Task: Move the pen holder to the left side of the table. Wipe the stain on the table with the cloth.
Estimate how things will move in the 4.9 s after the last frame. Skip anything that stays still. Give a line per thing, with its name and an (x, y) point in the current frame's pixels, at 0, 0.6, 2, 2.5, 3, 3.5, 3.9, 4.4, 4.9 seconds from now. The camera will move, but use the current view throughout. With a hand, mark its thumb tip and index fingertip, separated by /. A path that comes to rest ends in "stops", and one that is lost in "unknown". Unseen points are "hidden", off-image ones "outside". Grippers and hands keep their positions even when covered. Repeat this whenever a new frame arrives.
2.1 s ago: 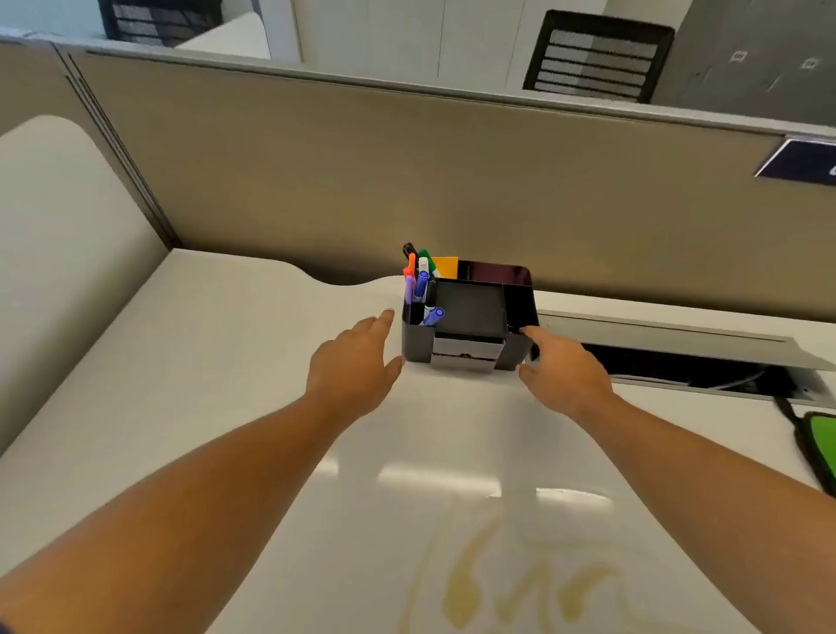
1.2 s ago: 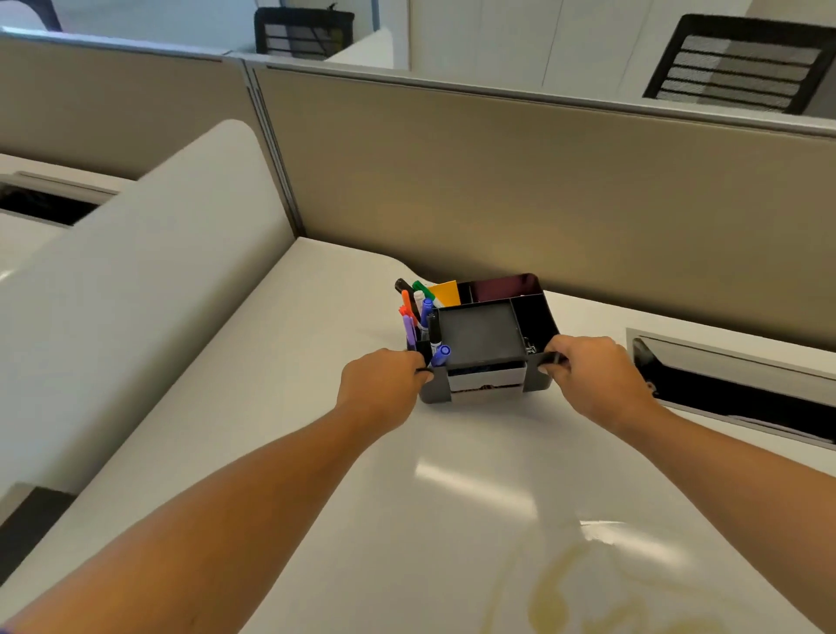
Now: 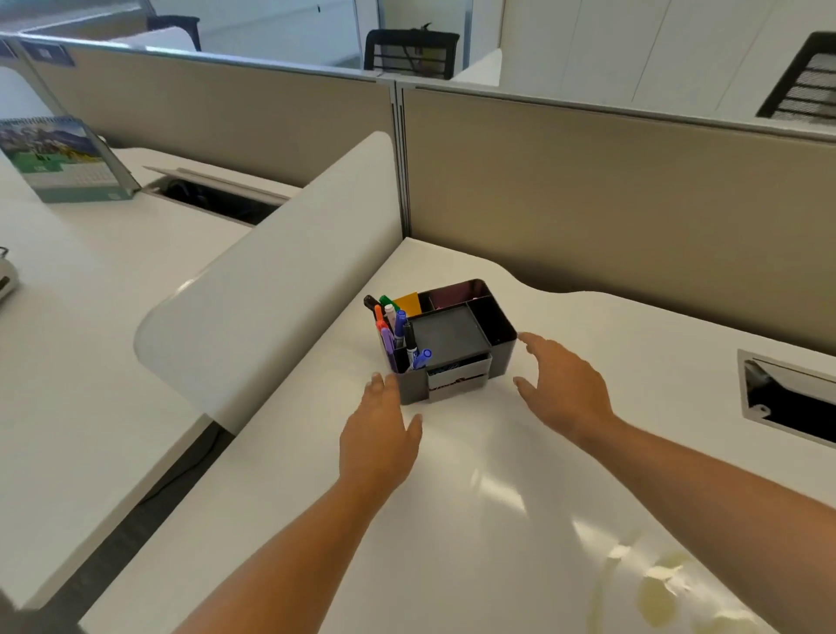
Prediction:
green cloth with black trim: outside outside outside outside outside outside (620, 600) (653, 577) (520, 517)
left hand: (419, 412)/(389, 370) (540, 610)/(514, 548) outside outside (451, 575)/(429, 530) (454, 562)/(432, 517) (438, 558)/(431, 514) (439, 557)/(430, 511) (430, 555)/(424, 507)
right hand: (517, 378)/(522, 335) outside outside outside outside (617, 624)/(625, 580) (584, 619)/(572, 565) (612, 566)/(604, 526) (475, 547)/(469, 495)

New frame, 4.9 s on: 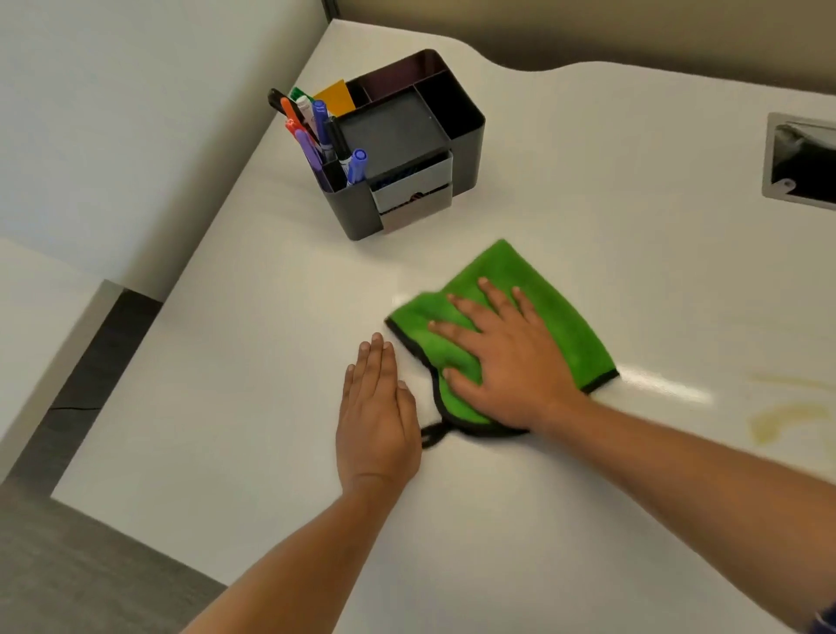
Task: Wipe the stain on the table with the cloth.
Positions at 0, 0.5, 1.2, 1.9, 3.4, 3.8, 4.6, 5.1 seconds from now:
green cloth with black trim: (500, 342) (535, 387) outside outside outside (779, 507) (795, 486) outside
left hand: (396, 384)/(385, 340) (398, 383)/(384, 341) (460, 441)/(439, 394) (475, 452)/(447, 401) (479, 449)/(448, 403) (479, 449)/(449, 400) (479, 452)/(449, 401) (390, 375)/(376, 331)
right hand: (445, 369)/(435, 321) (461, 396)/(477, 324) outside/(691, 571) (798, 547)/(802, 474) outside (702, 502)/(688, 445) (727, 465)/(719, 413) outside

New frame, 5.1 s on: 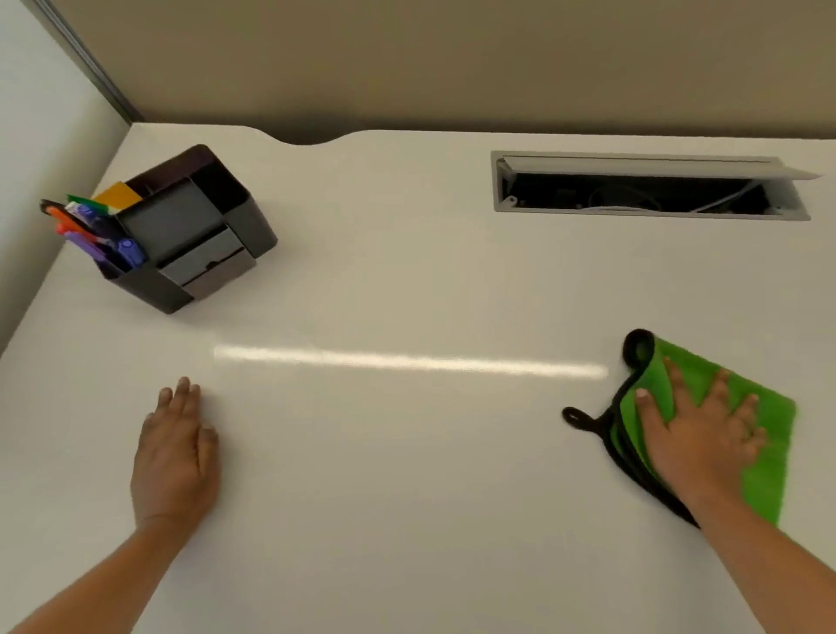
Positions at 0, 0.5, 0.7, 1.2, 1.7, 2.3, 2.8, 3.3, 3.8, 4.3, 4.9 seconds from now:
green cloth with black trim: (703, 438) (557, 290) (460, 272) (380, 511) (357, 347) (593, 490) (583, 506) (624, 332) (617, 557) (616, 320) (679, 512)
left hand: (202, 428)/(192, 392) (198, 418)/(191, 385) (195, 416)/(190, 384) (184, 418)/(185, 385) (176, 414)/(177, 384) (241, 429)/(233, 400) (264, 434)/(249, 402) stops
right hand: (641, 391)/(670, 369) (471, 274)/(490, 247) (369, 277)/(376, 245) (275, 582)/(238, 530) (269, 372)/(268, 330) (524, 484)/(545, 426) (538, 510)/(540, 454) (577, 311)/(588, 287) (569, 550)/(562, 495) (564, 299)/(576, 276) (610, 469)/(622, 442)

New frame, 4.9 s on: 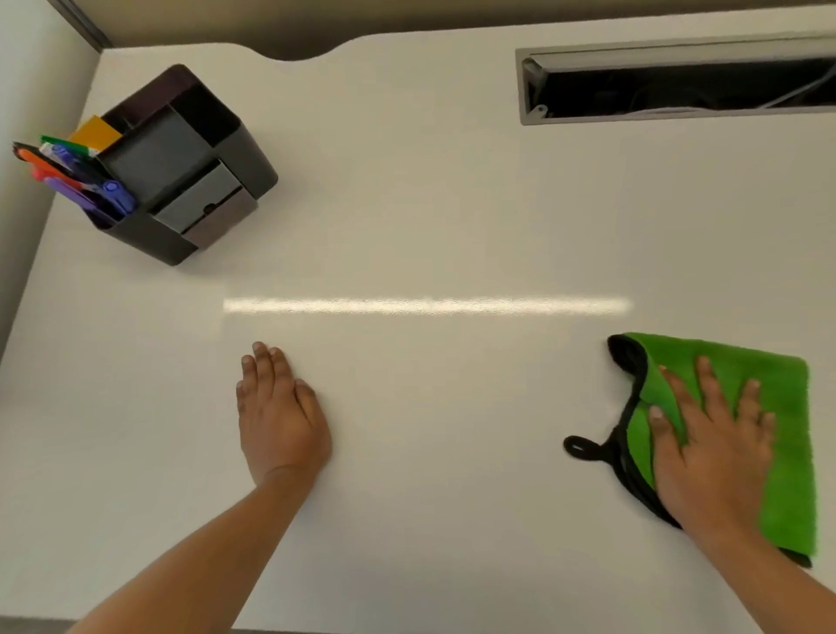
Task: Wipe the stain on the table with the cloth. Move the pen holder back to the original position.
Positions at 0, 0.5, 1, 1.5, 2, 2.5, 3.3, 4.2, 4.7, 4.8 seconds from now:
black pen holder with pens: (174, 166) (174, 166) (174, 166) (174, 166) (174, 166) (174, 166) (170, 152) (435, 24) (448, 55) (447, 58)
green cloth with black trim: (717, 443) (564, 412) (467, 251) (424, 412) (404, 397) (402, 372) stops
left hand: (291, 384)/(271, 351) (294, 382)/(271, 349) (294, 382)/(268, 348) (292, 380)/(267, 348) (314, 409)/(252, 359) (158, 252)/(77, 221) (133, 221)/(131, 219) (355, 64)/(352, 58) (376, 92)/(372, 81) (379, 99)/(373, 86)
right hand: (656, 405)/(668, 376) (495, 387)/(516, 348) (384, 267)/(402, 220) (331, 411)/(366, 354) (381, 432)/(408, 374) (342, 359)/(338, 314) (261, 145)/(263, 145) (507, 52)/(517, 63) (514, 77)/(521, 84) (513, 78)/(520, 82)

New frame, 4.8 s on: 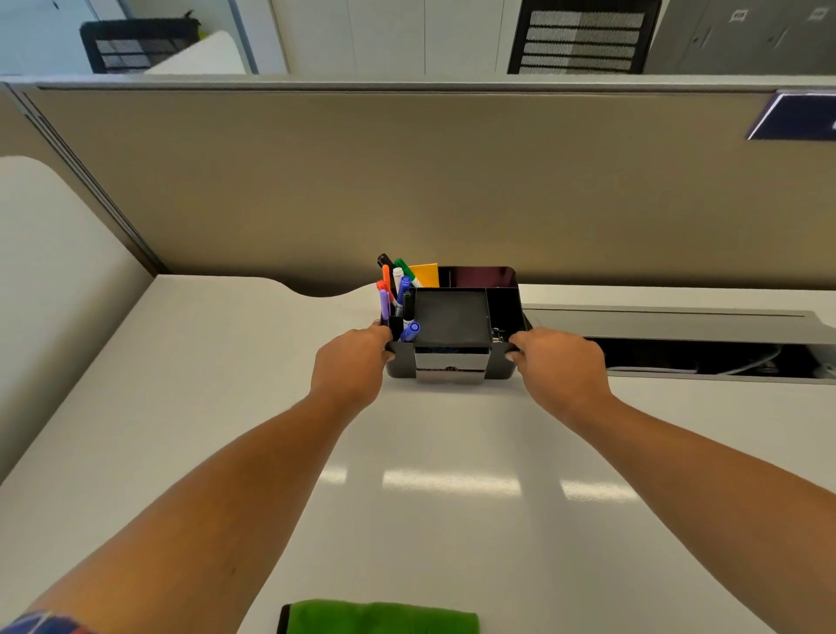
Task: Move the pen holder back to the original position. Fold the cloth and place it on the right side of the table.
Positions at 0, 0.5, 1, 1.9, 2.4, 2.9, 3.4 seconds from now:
green cloth with black trim: (379, 622) (379, 622) outside outside outside outside outside
left hand: (389, 353)/(385, 340) (378, 580)/(352, 512) outside outside outside outside outside
right hand: (511, 347)/(516, 347) (532, 570)/(536, 540) outside outside outside outside outside

